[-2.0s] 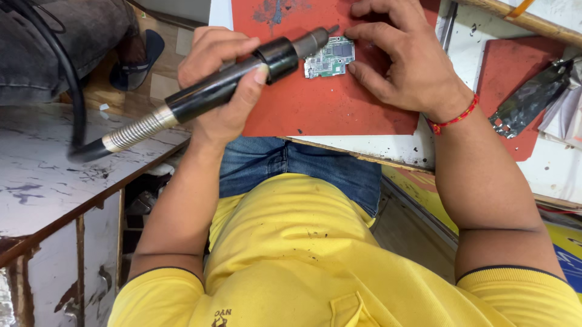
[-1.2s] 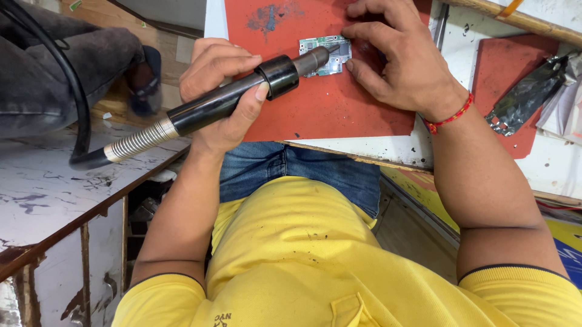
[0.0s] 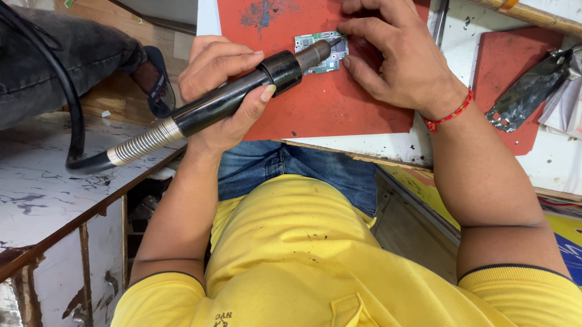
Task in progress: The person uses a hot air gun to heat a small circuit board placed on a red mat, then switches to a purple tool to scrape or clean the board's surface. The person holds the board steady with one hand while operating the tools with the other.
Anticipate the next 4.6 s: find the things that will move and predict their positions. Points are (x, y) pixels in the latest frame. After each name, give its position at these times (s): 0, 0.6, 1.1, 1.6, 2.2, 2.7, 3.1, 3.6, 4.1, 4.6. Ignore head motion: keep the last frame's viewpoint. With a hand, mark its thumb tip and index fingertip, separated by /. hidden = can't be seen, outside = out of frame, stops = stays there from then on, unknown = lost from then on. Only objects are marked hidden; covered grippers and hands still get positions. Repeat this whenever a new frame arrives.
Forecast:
black hot air gun: (219, 104) (219, 104) (220, 101) (217, 106) (217, 98) (208, 102) (209, 105) (209, 104) (204, 103) (206, 98)
left hand: (272, 89)/(261, 61) (270, 81)/(257, 55) (272, 91)/(260, 62) (265, 96)/(257, 69) (266, 79)/(257, 56) (258, 91)/(251, 62) (261, 88)/(251, 65) (261, 87)/(254, 63) (253, 84)/(246, 59) (258, 77)/(247, 52)

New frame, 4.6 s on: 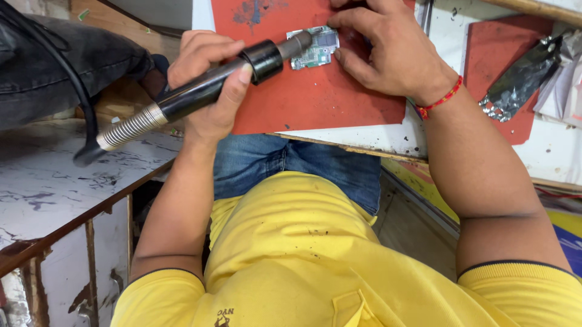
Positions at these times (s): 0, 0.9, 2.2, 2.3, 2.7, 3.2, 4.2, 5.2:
black hot air gun: (202, 92) (194, 92) (212, 101) (199, 93) (203, 96) (200, 92) (211, 102) (203, 93)
left hand: (251, 71)/(241, 47) (241, 71)/(230, 49) (259, 89)/(251, 63) (247, 76)/(237, 54) (253, 77)/(242, 52) (248, 73)/(236, 48) (261, 91)/(253, 64) (250, 77)/(243, 59)

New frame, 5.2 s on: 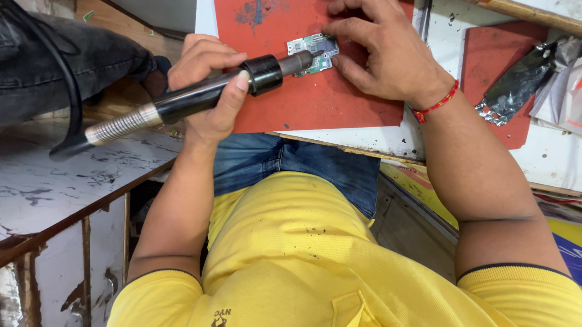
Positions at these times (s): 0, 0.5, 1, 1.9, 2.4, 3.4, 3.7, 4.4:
black hot air gun: (202, 95) (204, 101) (209, 102) (206, 99) (199, 95) (220, 107) (211, 99) (205, 97)
left hand: (248, 80)/(241, 62) (252, 83)/(242, 63) (256, 89)/(248, 65) (254, 82)/(243, 58) (246, 76)/(235, 55) (265, 100)/(259, 74) (260, 80)/(250, 59) (248, 74)/(237, 55)
right hand: (340, 60)/(332, 34) (340, 61)/(331, 30) (341, 59)/(332, 30) (345, 51)/(335, 26) (346, 54)/(336, 29) (348, 59)/(339, 30) (351, 60)/(338, 34) (350, 51)/(341, 25)

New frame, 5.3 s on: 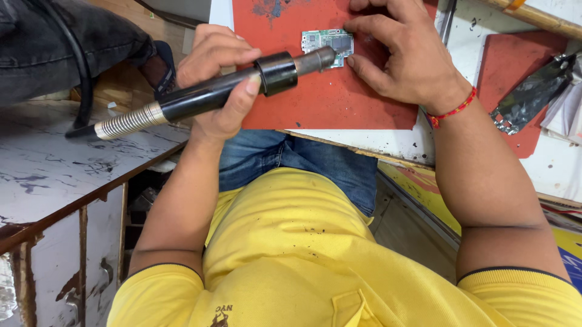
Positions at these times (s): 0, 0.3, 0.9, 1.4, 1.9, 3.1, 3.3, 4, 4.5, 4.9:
black hot air gun: (211, 94) (210, 88) (209, 94) (210, 94) (204, 85) (213, 93) (204, 88) (204, 87) (207, 90) (210, 89)
left hand: (257, 83)/(255, 57) (257, 67)/(249, 44) (266, 79)/(257, 52) (263, 73)/(250, 50) (258, 68)/(248, 39) (262, 88)/(256, 58) (256, 82)/(251, 56) (254, 73)/(246, 48) (259, 75)/(253, 54) (259, 70)/(252, 49)

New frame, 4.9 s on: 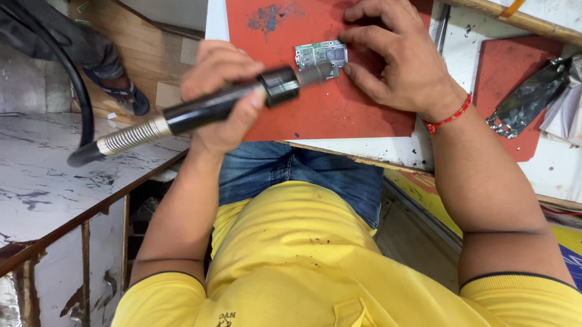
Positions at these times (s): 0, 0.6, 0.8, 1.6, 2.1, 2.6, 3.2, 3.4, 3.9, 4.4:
black hot air gun: (214, 107) (208, 100) (213, 106) (199, 98) (215, 103) (209, 105) (211, 91) (211, 99) (212, 96) (215, 100)
left hand: (261, 88)/(254, 67) (255, 78)/(246, 58) (261, 95)/(256, 71) (252, 85)/(247, 62) (265, 96)/(262, 76) (261, 90)/(256, 71) (258, 72)/(246, 52) (258, 77)/(247, 55) (260, 73)/(249, 51) (263, 86)/(254, 65)

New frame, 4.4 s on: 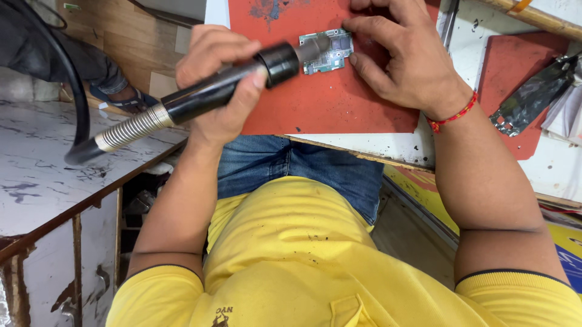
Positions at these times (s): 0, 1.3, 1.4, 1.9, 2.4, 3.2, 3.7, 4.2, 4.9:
black hot air gun: (211, 92) (214, 93) (214, 97) (218, 104) (217, 97) (216, 95) (217, 102) (225, 98) (221, 94)
left hand: (261, 78)/(251, 56) (268, 79)/(257, 53) (268, 88)/(261, 60) (272, 95)/(263, 65) (268, 82)/(258, 54) (271, 85)/(262, 56) (271, 92)/(263, 64) (276, 87)/(267, 61) (274, 81)/(263, 55)

